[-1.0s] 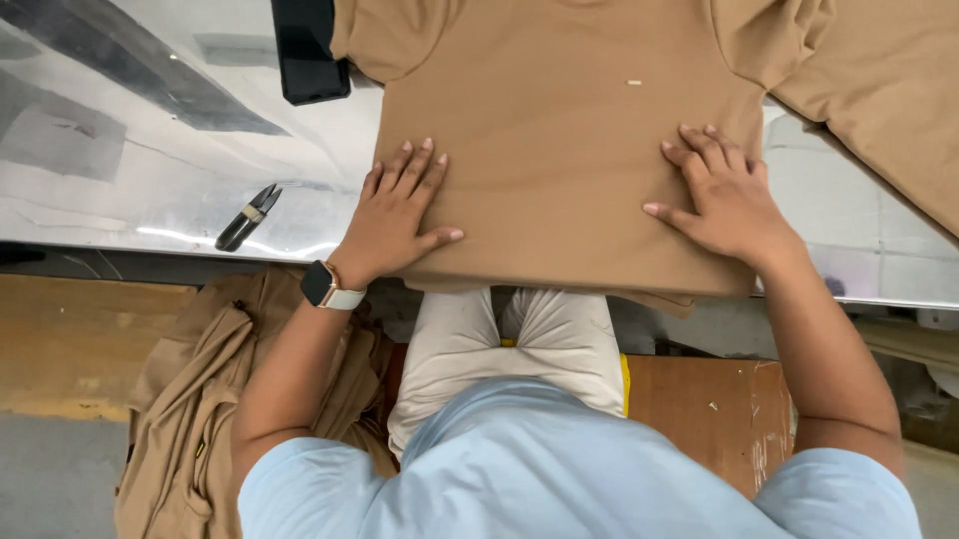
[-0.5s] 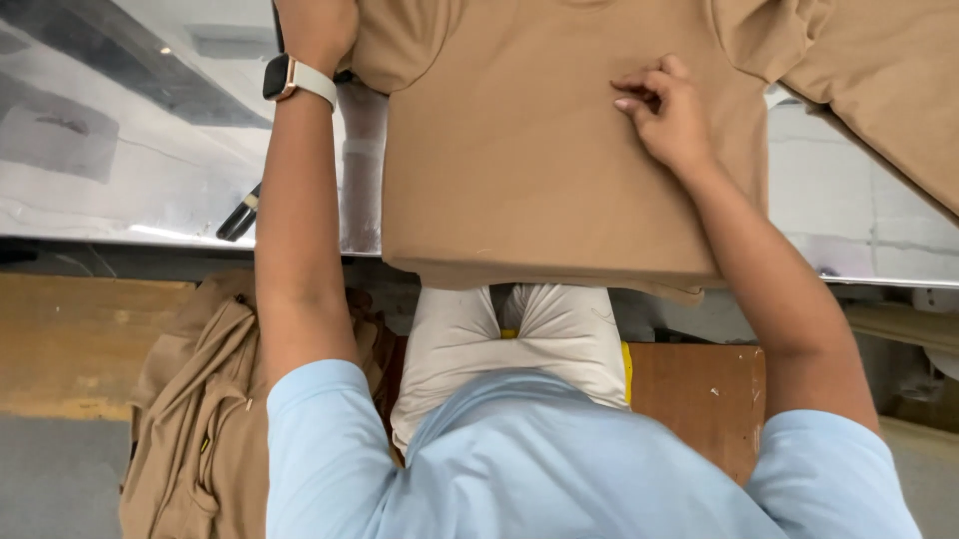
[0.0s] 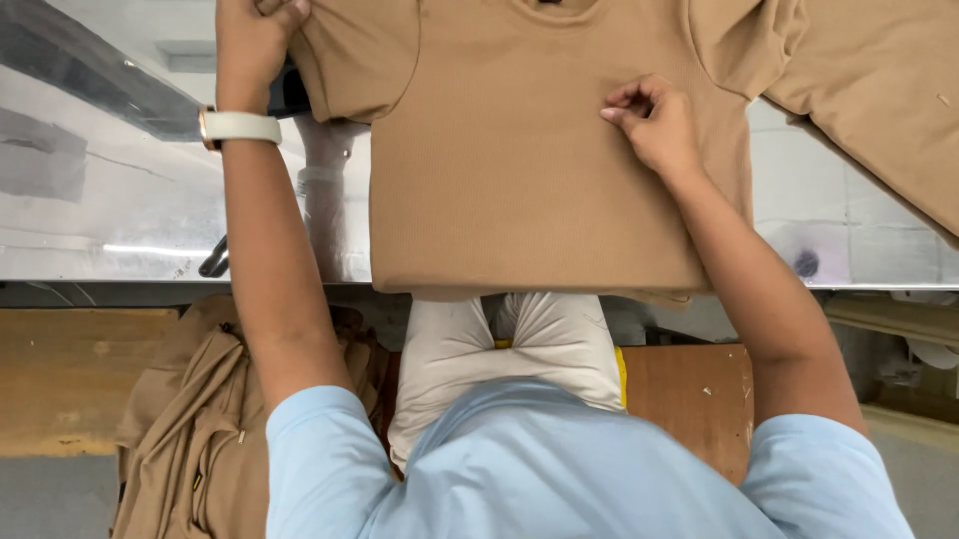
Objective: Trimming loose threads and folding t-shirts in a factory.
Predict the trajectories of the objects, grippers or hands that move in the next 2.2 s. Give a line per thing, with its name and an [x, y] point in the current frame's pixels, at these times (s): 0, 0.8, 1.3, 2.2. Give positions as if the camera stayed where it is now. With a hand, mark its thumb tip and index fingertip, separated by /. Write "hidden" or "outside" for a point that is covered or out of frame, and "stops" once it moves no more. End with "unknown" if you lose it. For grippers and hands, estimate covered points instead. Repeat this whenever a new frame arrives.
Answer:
tan t-shirt: hidden [537, 111] [545, 130] [541, 108]
right hand: [604, 111]/[612, 102] [383, 84]/outside [389, 86]/outside [815, 16]/[817, 15]

